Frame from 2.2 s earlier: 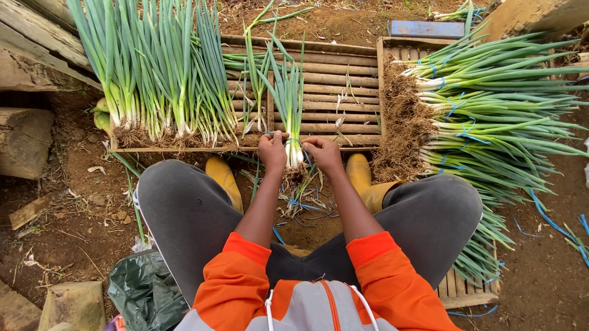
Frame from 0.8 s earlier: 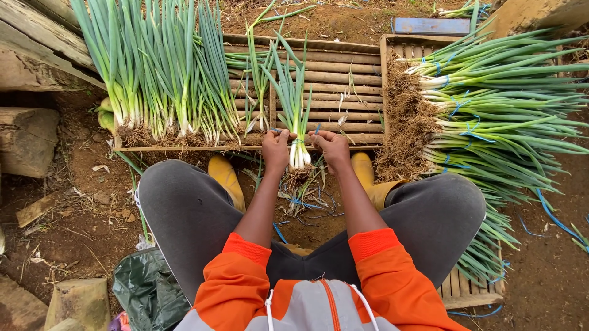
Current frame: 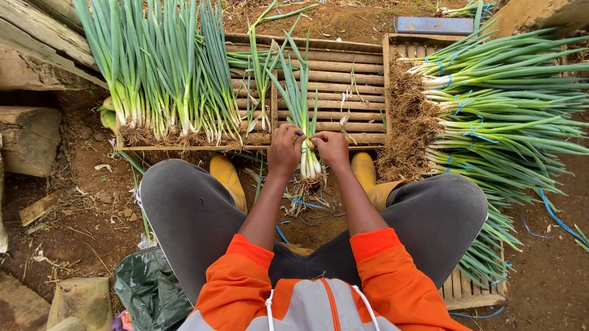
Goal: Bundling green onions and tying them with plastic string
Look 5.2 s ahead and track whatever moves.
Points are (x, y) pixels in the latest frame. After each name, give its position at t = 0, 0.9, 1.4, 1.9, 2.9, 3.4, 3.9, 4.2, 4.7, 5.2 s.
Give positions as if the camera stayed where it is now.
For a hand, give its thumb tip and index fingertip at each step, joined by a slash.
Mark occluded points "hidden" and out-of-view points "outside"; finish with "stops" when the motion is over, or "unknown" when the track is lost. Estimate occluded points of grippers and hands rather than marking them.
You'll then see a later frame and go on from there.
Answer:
left hand: (304, 134)/(299, 135) (308, 136)/(302, 138) (313, 146)/(312, 136) (305, 139)/(308, 129) (313, 141)/(310, 138) (310, 139)/(309, 137) (312, 141)/(309, 139) (314, 141)/(310, 139) (313, 140)/(315, 138) (309, 139)/(311, 138)
right hand: (313, 143)/(312, 139) (310, 148)/(307, 148) (315, 141)/(312, 140) (314, 137)/(312, 134) (313, 137)/(310, 135) (315, 135)/(315, 132) (316, 138)/(315, 134) (317, 137)/(317, 133) (320, 135)/(322, 131) (315, 140)/(317, 135)

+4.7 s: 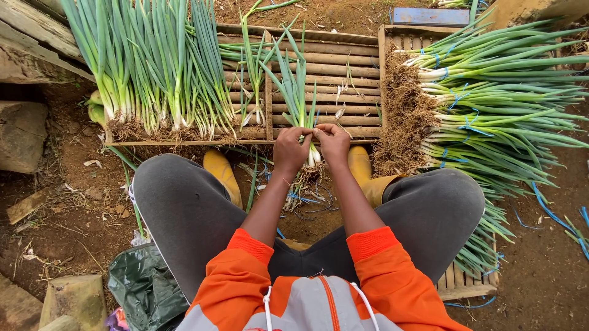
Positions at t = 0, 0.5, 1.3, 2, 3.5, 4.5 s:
right hand: (316, 130)/(318, 126) (311, 135)/(313, 130) (313, 136)/(315, 132) (313, 141)/(312, 138) (311, 143)/(310, 143) (314, 140)/(311, 136)

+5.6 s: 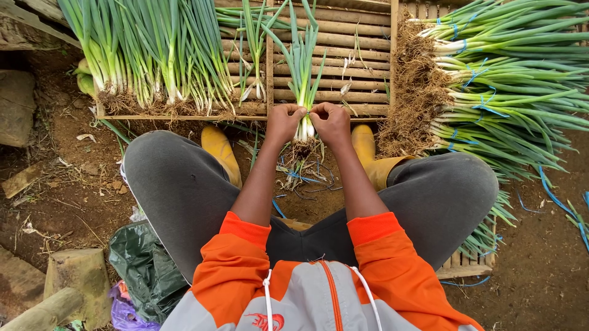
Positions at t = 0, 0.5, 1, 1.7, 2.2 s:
small bunch of green onions: (304, 86) (303, 86) (303, 86) (298, 92) (338, 87)
blue plastic string: (306, 111) (307, 112) (305, 111) (297, 121) (317, 155)
left hand: (304, 113)/(304, 113) (306, 115)/(305, 114) (295, 109)/(295, 110) (309, 124)/(289, 114) (318, 178)/(306, 144)
right hand: (313, 117)/(311, 113) (313, 117)/(312, 117) (317, 118)/(315, 120) (313, 118)/(314, 119) (320, 101)/(325, 103)

